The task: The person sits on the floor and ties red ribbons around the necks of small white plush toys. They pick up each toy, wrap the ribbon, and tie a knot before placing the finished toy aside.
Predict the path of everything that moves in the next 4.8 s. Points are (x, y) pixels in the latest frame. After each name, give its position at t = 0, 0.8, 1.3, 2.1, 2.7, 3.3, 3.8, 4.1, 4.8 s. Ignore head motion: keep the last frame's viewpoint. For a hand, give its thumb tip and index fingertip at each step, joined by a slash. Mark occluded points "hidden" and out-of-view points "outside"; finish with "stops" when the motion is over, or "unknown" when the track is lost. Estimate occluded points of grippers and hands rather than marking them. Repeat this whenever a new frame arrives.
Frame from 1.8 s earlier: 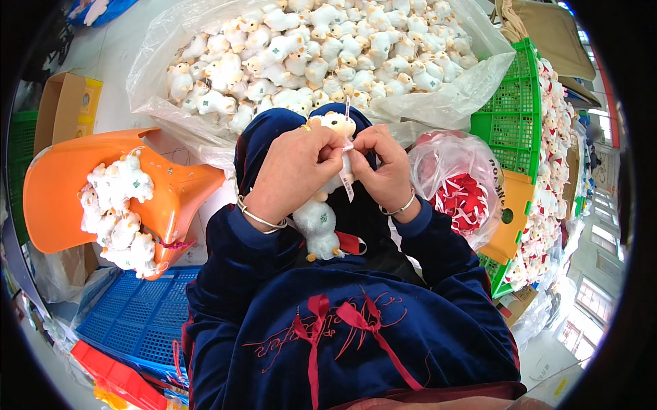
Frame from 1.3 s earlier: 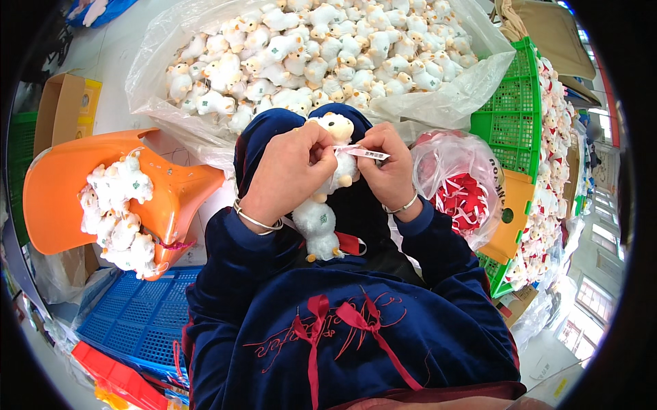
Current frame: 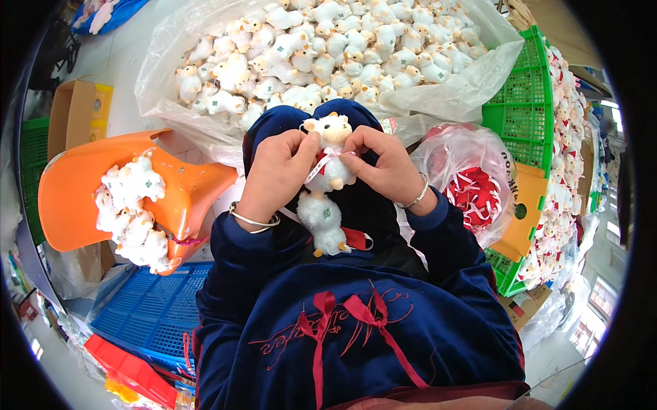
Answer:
red cloth with pale pink ribbon ties: (328, 155) (327, 145) (327, 151) (342, 153) (334, 155) stops
left hand: (322, 142)/(316, 153) (315, 144)/(306, 148) (314, 153)/(311, 156) (333, 147)/(331, 153) (320, 149)/(321, 158) (330, 158)/(326, 160) (338, 151)/(327, 167) (334, 154)/(320, 164) (327, 147)/(318, 161)
right hand: (345, 160)/(348, 156) (339, 150)/(341, 151) (348, 144)/(348, 142) (351, 150)/(350, 154) (349, 141)/(347, 153) (348, 150)/(349, 155) (345, 149)/(344, 151) (343, 149)/(345, 155) (348, 142)/(346, 155)

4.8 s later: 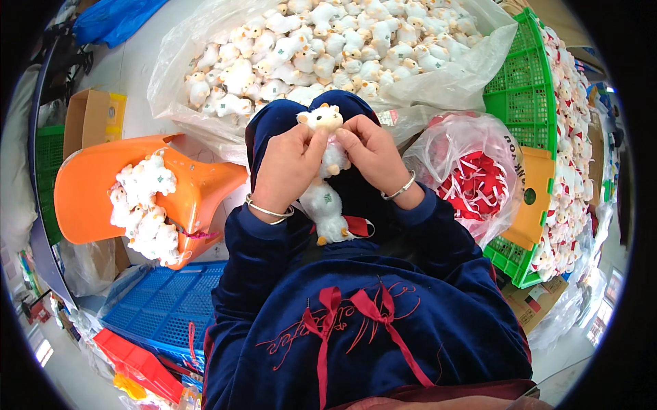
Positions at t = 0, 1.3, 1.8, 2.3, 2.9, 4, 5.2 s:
white plush lamb toy: (330, 138) (504, 115) hidden hidden hidden hidden hidden
red cloth with pale pink ribbon ties: (332, 138) (513, 112) hidden hidden hidden hidden hidden
white plush lamb toy: (324, 209) (324, 209) (315, 203) (311, 197) (330, 132) (260, 155) (386, 196)
red cloth with pale pink ribbon ties: (356, 225) (356, 225) (356, 225) (356, 225) (356, 225) (333, 150) (311, 175)
left hand: (321, 133)/(315, 148) (294, 140)/(304, 133) (305, 144)/(312, 140) (301, 151)/(308, 148) (324, 170)/(297, 118) (278, 156)/(268, 139) (378, 218)/(386, 162)
right hand: (341, 128)/(342, 142) (514, 137)/(498, 115) (325, 233)/(318, 200) (313, 206)/(315, 167) (351, 123)/(340, 115) (353, 146)/(334, 135) (371, 193)/(359, 186)

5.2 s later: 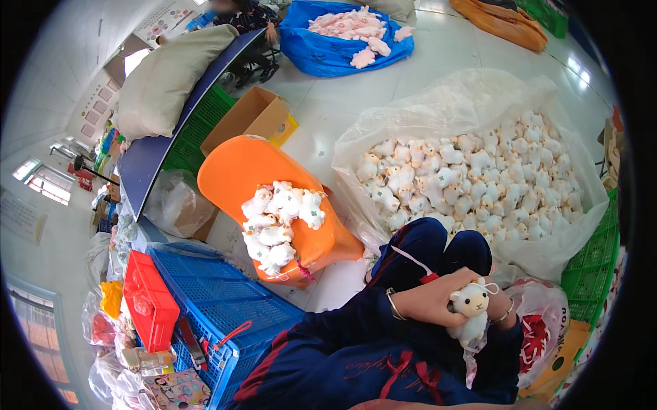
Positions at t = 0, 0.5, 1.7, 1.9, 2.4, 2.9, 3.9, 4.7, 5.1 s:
white plush lamb toy: (471, 313) (461, 301) (452, 279) (450, 279) (453, 289) (449, 299) (459, 284) (449, 267) (444, 267)
red cloth with pale pink ribbon ties: (431, 279) (421, 260) hidden hidden (440, 282) (436, 287) hidden (426, 265) (422, 264)
left hand: (463, 321)/(484, 289) (456, 306)/(469, 281) (462, 285)/(461, 265) (462, 283)/(458, 265) (450, 281)/(449, 277) (454, 277)/(457, 274) (445, 282)/(442, 278) (442, 274)/(439, 266) (437, 273)/(430, 265)
right hand: (460, 310)/(454, 302) (457, 312)/(457, 285) (458, 290)/(463, 284) (443, 296)/(457, 278) (454, 300)/(453, 276) (450, 308)/(447, 285) (453, 296)/(460, 267) (449, 279)/(452, 262) (452, 273)/(457, 270)

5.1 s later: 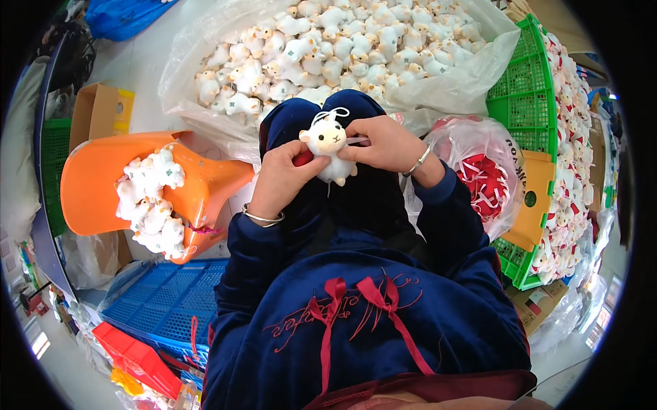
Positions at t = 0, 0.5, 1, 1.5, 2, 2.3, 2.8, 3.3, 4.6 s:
white plush lamb toy: (331, 150) (332, 147) (323, 144) (318, 143) (319, 143) (321, 143) (328, 140) stops
red cloth with pale pink ribbon ties: (304, 158) (308, 151) (340, 140) (331, 138) (324, 136) (324, 136) (320, 131) (316, 138) (318, 131)
left hand: (325, 160)/(315, 154) (325, 154)/(310, 153) (316, 151)/(308, 154) (307, 152)/(303, 150) (312, 144)/(311, 142) (318, 139)/(323, 134) (329, 136)/(328, 135) (326, 139)/(325, 133) (322, 133)/(320, 129)
right hand: (343, 152)/(349, 145) (359, 141)/(361, 137) (337, 141)/(340, 140) (327, 140)/(329, 134) (323, 141)/(326, 136) (325, 146)/(325, 141) (336, 108)/(327, 102) (329, 122)/(332, 120) (328, 130)/(333, 127)

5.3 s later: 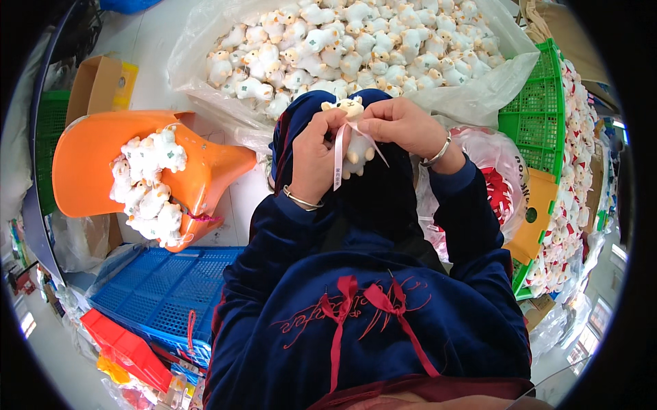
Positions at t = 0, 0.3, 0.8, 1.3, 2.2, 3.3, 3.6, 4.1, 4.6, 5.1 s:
red cloth with pale pink ribbon ties: (349, 126) (349, 126) (345, 132) (355, 128) (348, 127) (350, 136) (356, 131) (356, 129) (361, 128) (369, 125)
left hand: (350, 128)/(346, 122) (348, 126)/(346, 119) (349, 135)/(350, 129) (348, 135)/(348, 130) (337, 141)/(337, 137) (343, 143)/(344, 144) (352, 135)/(350, 137) (353, 137)/(351, 138) (359, 134)/(357, 132) (368, 133)/(368, 127)
right hand: (360, 126)/(362, 137) (357, 130)/(359, 126) (353, 132)/(351, 125) (364, 117)/(370, 115) (370, 101)/(367, 115) (354, 138)/(358, 133) (358, 132)/(360, 129) (364, 131)/(365, 134) (366, 126)/(366, 129) (372, 117)/(371, 126)

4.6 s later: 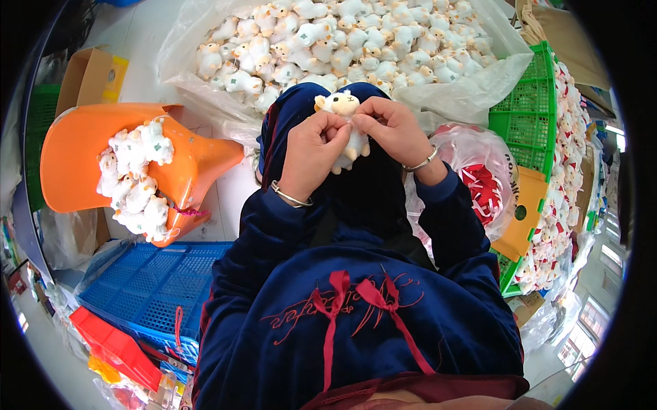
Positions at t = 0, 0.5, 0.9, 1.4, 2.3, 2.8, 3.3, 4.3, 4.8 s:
left hand: (347, 127)/(345, 125) (356, 127)/(356, 121) (356, 125)/(356, 118) (352, 126)/(353, 122) (349, 125)/(350, 124) (346, 124)/(348, 122) (349, 125)/(351, 125) (355, 134)/(357, 132) (349, 126)/(349, 124)
right hand: (355, 119)/(355, 122) (361, 111)/(360, 119) (357, 112)/(357, 116) (366, 105)/(365, 111) (381, 155)/(384, 161) (363, 135)/(363, 137) (359, 119)/(358, 115) (356, 114)/(360, 115) (349, 115)/(352, 115)

